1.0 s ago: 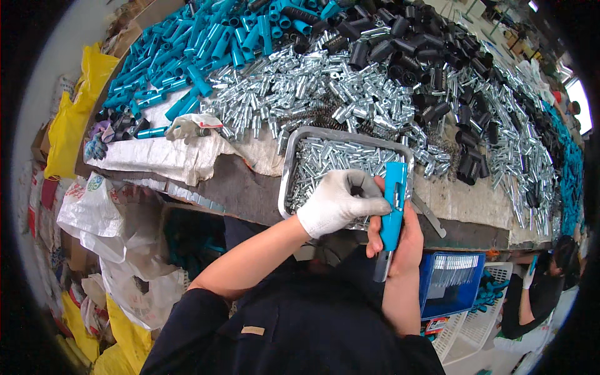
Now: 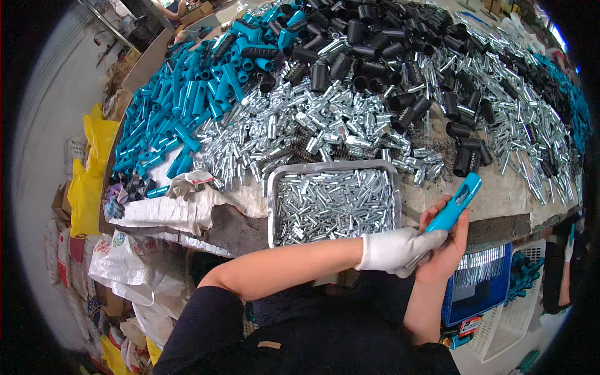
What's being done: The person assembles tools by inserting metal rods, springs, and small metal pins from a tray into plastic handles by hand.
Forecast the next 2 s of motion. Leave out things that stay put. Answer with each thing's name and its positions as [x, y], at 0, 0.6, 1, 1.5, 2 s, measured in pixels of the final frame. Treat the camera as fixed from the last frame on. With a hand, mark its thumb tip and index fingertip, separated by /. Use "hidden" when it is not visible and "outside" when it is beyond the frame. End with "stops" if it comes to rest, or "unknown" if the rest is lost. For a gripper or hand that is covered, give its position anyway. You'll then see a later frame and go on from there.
teal plastic handle with metal rod: [451, 210] [445, 217] [382, 276] [410, 236] [399, 231]
black plastic grip sleeve: hidden hidden [374, 255] [417, 209] [401, 205]
left hand: [444, 235]/[417, 267] [411, 119]/[408, 107] [376, 233]/[374, 224] [389, 143]/[377, 136] [337, 100]/[328, 95]
right hand: [469, 213]/[449, 199] [458, 212]/[439, 207] [383, 257]/[366, 261] [417, 215]/[404, 210] [404, 211]/[391, 206]

